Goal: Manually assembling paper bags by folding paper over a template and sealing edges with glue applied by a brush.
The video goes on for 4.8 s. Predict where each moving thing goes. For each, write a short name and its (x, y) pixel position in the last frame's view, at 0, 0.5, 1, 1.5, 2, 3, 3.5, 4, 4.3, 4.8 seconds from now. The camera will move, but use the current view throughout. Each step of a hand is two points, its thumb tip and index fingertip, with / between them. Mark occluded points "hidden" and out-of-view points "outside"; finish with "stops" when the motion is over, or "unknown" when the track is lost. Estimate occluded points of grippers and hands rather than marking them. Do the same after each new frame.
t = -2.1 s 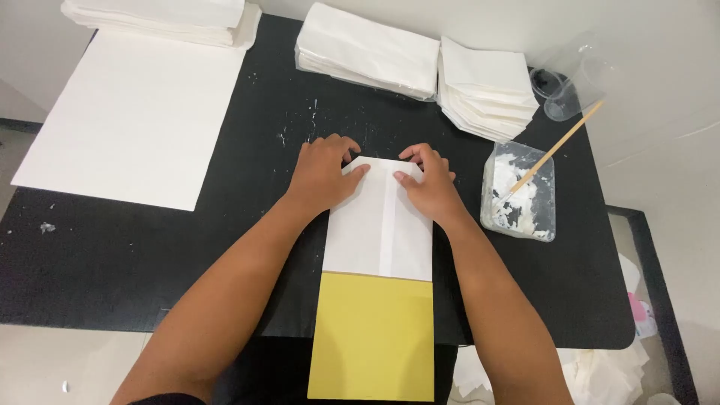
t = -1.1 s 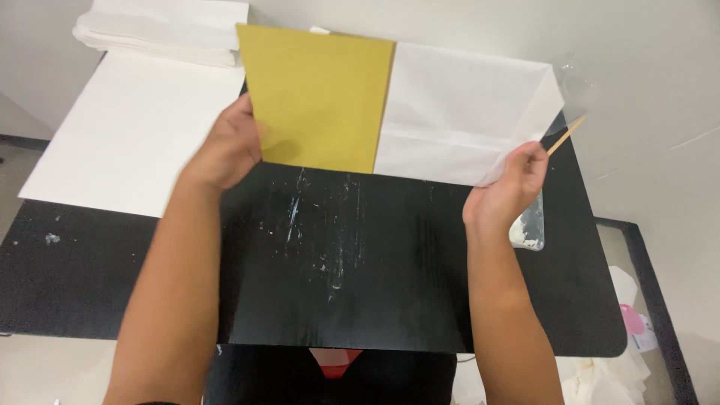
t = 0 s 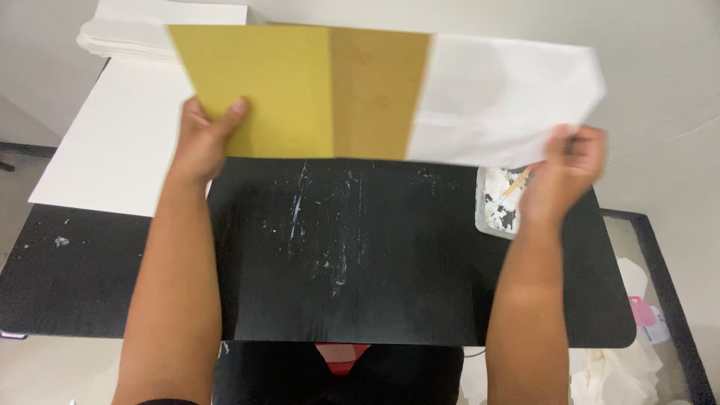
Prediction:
yellow cardboard template: (343, 93) (357, 117) (349, 133) (328, 129) (328, 137) (367, 202) stops
white paper bag: (504, 101) (499, 130) (520, 107) (491, 84) (483, 87) stops
left hand: (245, 101)/(240, 82) (293, 120)/(284, 117) (283, 154)/(286, 158) (260, 166)/(267, 164) (264, 183)/(271, 177) (268, 237)/(265, 221) (266, 238)/(266, 228) (270, 243)/(272, 234) (276, 263)/(278, 251) (179, 222)/(183, 193)
right hand: (562, 127)/(565, 137) (562, 143)/(567, 133) (573, 122)/(574, 115) (488, 83)/(514, 87) (428, 129)/(442, 121) (393, 223)/(397, 194) (382, 220)/(376, 201) (376, 191)/(373, 179) (374, 186)/(375, 175) (378, 182)/(378, 177)

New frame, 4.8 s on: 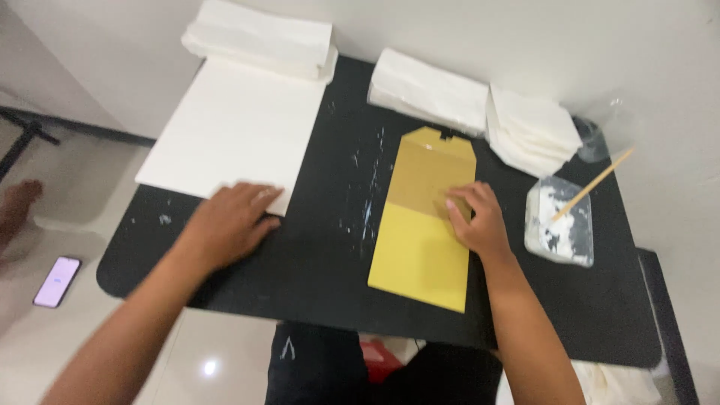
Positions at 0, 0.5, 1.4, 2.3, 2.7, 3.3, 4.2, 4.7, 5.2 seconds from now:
white paper sheet: (234, 129) (234, 129) (234, 129) (234, 129) (230, 134) (224, 116) (256, 199) (353, 298) (369, 254)
left hand: (277, 220)/(279, 194) (272, 194)/(281, 180) (258, 184)/(258, 152) (259, 197)/(250, 194) (255, 179)/(256, 162) (234, 156)/(242, 157) (154, 195)/(149, 178) (386, 184)/(412, 194) (438, 113)/(428, 117)
right hand: (447, 201)/(446, 196) (449, 202)/(446, 195) (331, 105)/(323, 89) (307, 75)/(293, 62) (306, 76)/(292, 62) (299, 71)/(280, 61) (336, 252)/(274, 156) unknown

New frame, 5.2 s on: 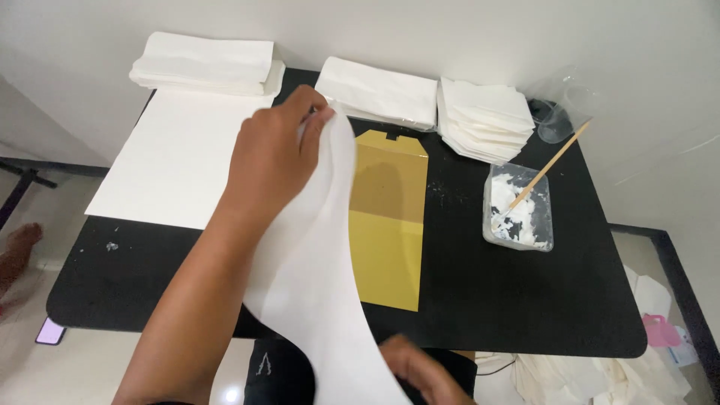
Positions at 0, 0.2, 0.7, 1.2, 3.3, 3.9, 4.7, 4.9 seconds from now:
yellow cardboard template: (385, 218) (385, 218) (385, 218) (385, 218) hidden (238, 198) (357, 244) (353, 246)
white paper sheet: (313, 259) (336, 213) (384, 166) (402, 143) (385, 202) (388, 195) (364, 189) (364, 189)
left hand: (325, 110)/(320, 115) (322, 79)/(318, 90) (274, 68)/(277, 78) (282, 125)/(319, 132) unknown

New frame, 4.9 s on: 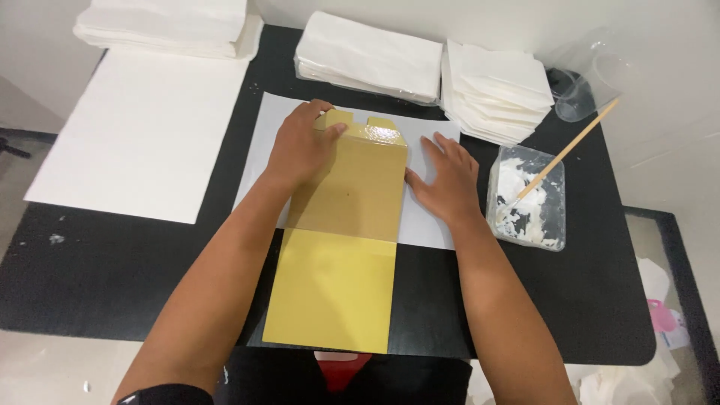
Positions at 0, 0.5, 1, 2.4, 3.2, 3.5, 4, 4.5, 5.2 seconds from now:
yellow cardboard template: (341, 233) (355, 234) (356, 238) (358, 240) (352, 242) stops
white paper sheet: (352, 169) (352, 169) (352, 169) (352, 169) (354, 170) (354, 168) (347, 168) (329, 166) (325, 165)
left hand: (342, 123)/(331, 109) (350, 129)/(340, 121) (354, 138)/(340, 130) (384, 199)/(379, 154) (376, 198)/(378, 154) (375, 197)/(377, 154) (374, 197)/(376, 154) (368, 193)/(373, 155) (354, 173)/(363, 160)
right hand: (408, 172)/(423, 141) (417, 167)/(423, 141) (420, 162)/(427, 141) (411, 164)/(428, 140) (445, 174)/(464, 141) (448, 175)/(476, 137) (442, 170)/(454, 131) (377, 168)/(373, 123) (373, 171)/(377, 148)

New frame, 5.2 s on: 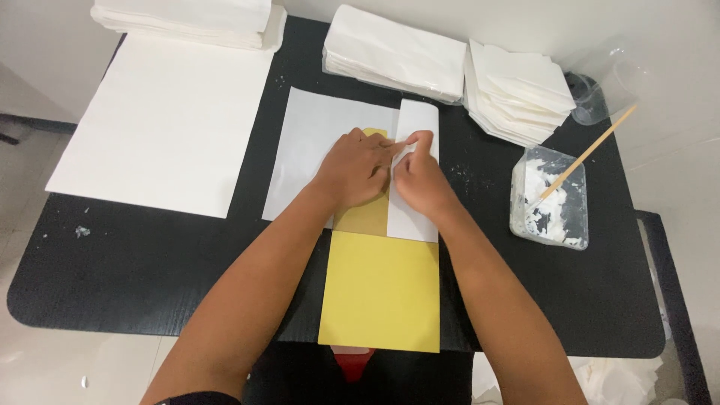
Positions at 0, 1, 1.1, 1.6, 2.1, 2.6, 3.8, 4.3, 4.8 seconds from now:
left hand: (388, 171)/(392, 159) (399, 195)/(408, 160) (411, 209)/(427, 179) (444, 159)/(439, 122) (433, 227)/(438, 196) (444, 171)/(441, 133) (392, 232)/(398, 217) (366, 187)/(364, 170) (300, 149)/(272, 124)
right hand: (403, 170)/(408, 147) (418, 265)/(428, 231) (418, 265)/(428, 231) (416, 266)/(428, 231) (418, 264)/(428, 232) (418, 264)/(429, 231) (400, 151)/(408, 126) stops

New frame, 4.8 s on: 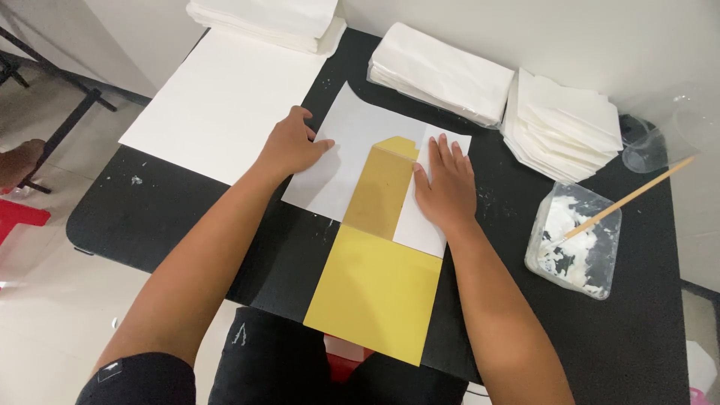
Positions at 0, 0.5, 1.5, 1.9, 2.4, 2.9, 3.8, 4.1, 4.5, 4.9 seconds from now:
white paper sheet: (380, 169) (391, 169) (410, 177) stops
left hand: (328, 145)/(308, 119) (335, 130)/(334, 146) (415, 180)/(401, 197) (407, 205)/(415, 179) (418, 215)/(422, 178) (422, 218)/(420, 181) (411, 212)/(405, 184) (412, 214)/(411, 183) (416, 217)/(409, 190) (410, 214)/(410, 182)
right hand: (416, 164)/(432, 142) (417, 165)/(432, 142) (423, 169)/(432, 143) (429, 166)/(434, 141) (432, 158)/(443, 137) (412, 159)/(420, 137) (357, 129)/(378, 119) (359, 125)/(380, 114) (353, 141)/(369, 134) (366, 110)/(381, 104)

